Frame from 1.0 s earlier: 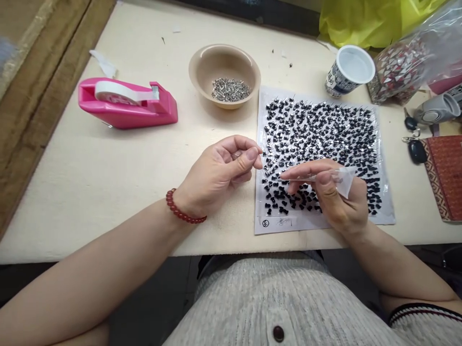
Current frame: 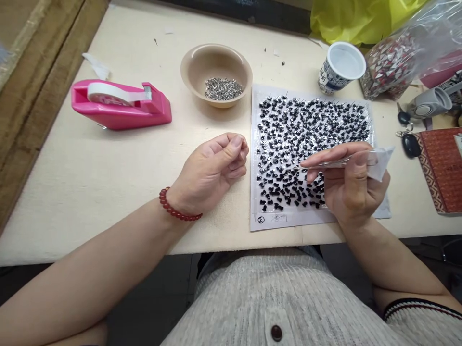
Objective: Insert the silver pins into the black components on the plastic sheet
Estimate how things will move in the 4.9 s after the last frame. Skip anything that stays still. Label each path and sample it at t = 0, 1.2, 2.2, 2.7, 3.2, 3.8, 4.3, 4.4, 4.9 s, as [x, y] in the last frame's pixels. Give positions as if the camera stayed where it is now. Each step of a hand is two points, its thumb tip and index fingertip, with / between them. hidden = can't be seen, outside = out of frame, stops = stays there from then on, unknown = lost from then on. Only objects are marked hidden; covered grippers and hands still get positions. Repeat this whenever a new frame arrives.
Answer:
clear plastic glue cone: [357, 161] [384, 51] [355, 62] stops
left hand: [246, 141]/[244, 153] [253, 140]/[246, 159] [264, 155]/[256, 169] [244, 130]/[235, 174] [245, 137]/[241, 161] [253, 138]/[241, 164] [254, 139]/[242, 165] [254, 140]/[242, 165] [264, 151]/[250, 171]
right hand: [357, 153]/[328, 162] [402, 41]/[381, 29] [262, 162]/[257, 163] [281, 173]/[279, 181] [278, 170]/[280, 178] [276, 171]/[280, 179] [276, 170]/[280, 179] [276, 170]/[280, 179] [276, 171]/[276, 170]

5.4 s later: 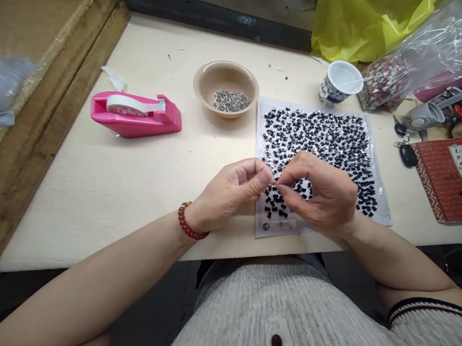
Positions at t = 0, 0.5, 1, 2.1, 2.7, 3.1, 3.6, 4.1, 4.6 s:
left hand: [274, 166]/[271, 183] [261, 154]/[260, 165] [254, 158]/[262, 154] [294, 217]/[259, 216] [292, 201]/[261, 210] [292, 198]/[260, 209] [280, 173]/[266, 200] [260, 150]/[258, 161] [271, 166]/[271, 175]
right hand: [286, 183]/[282, 192] [280, 184]/[278, 191] [276, 184]/[277, 191] [270, 209]/[270, 204] [273, 200]/[273, 200] [274, 200]/[276, 203] [281, 193]/[282, 200] [276, 189]/[276, 195] [276, 189]/[275, 194]

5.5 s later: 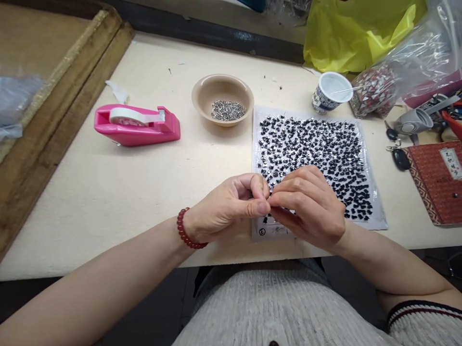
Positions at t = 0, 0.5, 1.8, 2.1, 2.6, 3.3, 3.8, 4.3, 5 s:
left hand: [277, 206]/[259, 206] [280, 209]/[262, 206] [260, 168]/[262, 181] [258, 166]/[267, 179] [259, 165]/[262, 187] [266, 180]/[259, 188] [242, 168]/[248, 152] [227, 146]/[236, 156] [244, 154]/[245, 165]
right hand: [268, 205]/[271, 205] [273, 206]/[271, 208] [284, 184]/[283, 190] [284, 184]/[283, 190] [280, 189]/[285, 190] [267, 182]/[267, 183] [286, 186]/[286, 193] [279, 189]/[280, 197] [277, 190]/[279, 195]

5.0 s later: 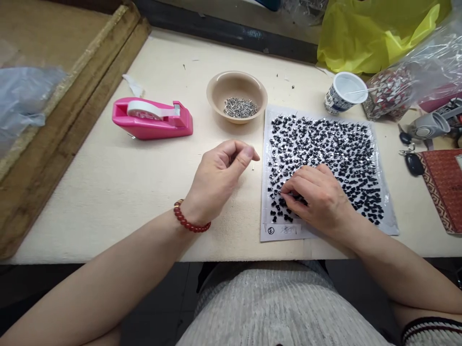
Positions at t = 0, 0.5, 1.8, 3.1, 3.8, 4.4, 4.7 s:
left hand: [258, 150]/[258, 162] [255, 168]/[254, 171] [263, 151]/[264, 157] [295, 203]/[284, 205] [262, 151]/[262, 160] [278, 172]/[278, 174] [279, 166]/[268, 181]
right hand: [288, 188]/[289, 194] [298, 184]/[300, 190] [297, 185]/[297, 193] [293, 203]/[294, 207] [300, 182]/[300, 189] stops

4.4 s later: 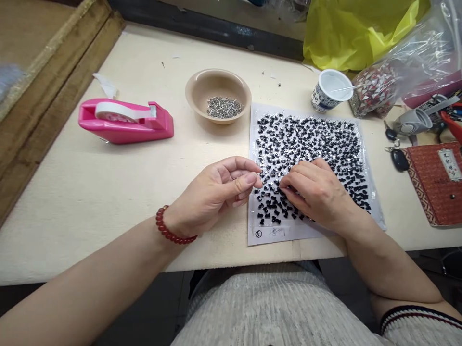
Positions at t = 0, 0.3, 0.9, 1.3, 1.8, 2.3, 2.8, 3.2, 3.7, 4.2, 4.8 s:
left hand: [261, 176]/[261, 177] [261, 170]/[251, 185] [274, 192]/[264, 186] [272, 190]/[265, 186] [272, 189]/[270, 190] [273, 193]/[268, 197] [273, 193]/[269, 198] [270, 185]/[264, 191] [257, 162]/[241, 190] [255, 166]/[238, 197] [260, 172]/[253, 198]
right hand: [286, 183]/[286, 190] [284, 187]/[287, 189] [271, 195]/[269, 195] [268, 196]/[269, 195] [269, 196]/[273, 201] [269, 196]/[275, 197] [272, 196]/[270, 193] [279, 194]/[278, 199] [297, 188]/[295, 194] [289, 185]/[288, 190] [290, 193]/[291, 191]

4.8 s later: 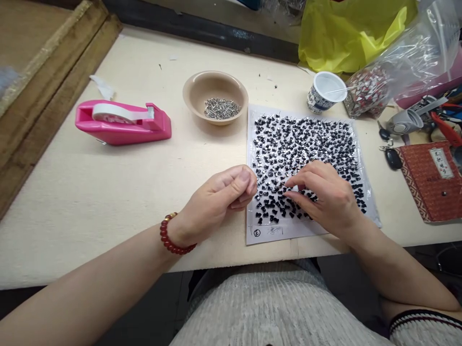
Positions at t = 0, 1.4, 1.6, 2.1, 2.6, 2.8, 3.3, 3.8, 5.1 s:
small bunch of silver pins: hidden [239, 177] hidden hidden hidden hidden [246, 192] [231, 175] [233, 183]
left hand: [257, 171]/[251, 197] [240, 167]/[250, 166] [248, 164]/[250, 175] [263, 183]/[262, 188] [263, 180]/[265, 197] [264, 181]/[260, 201] [256, 172]/[263, 202] [235, 159]/[248, 149] [243, 159]/[249, 164]
right hand: [288, 192]/[288, 190] [301, 186]/[301, 191] [300, 186]/[300, 191] [301, 187]/[301, 190] [286, 197]/[286, 200] [264, 195]/[266, 194] [266, 177]/[270, 184] [311, 64]/[308, 67] [241, 153]/[252, 161]

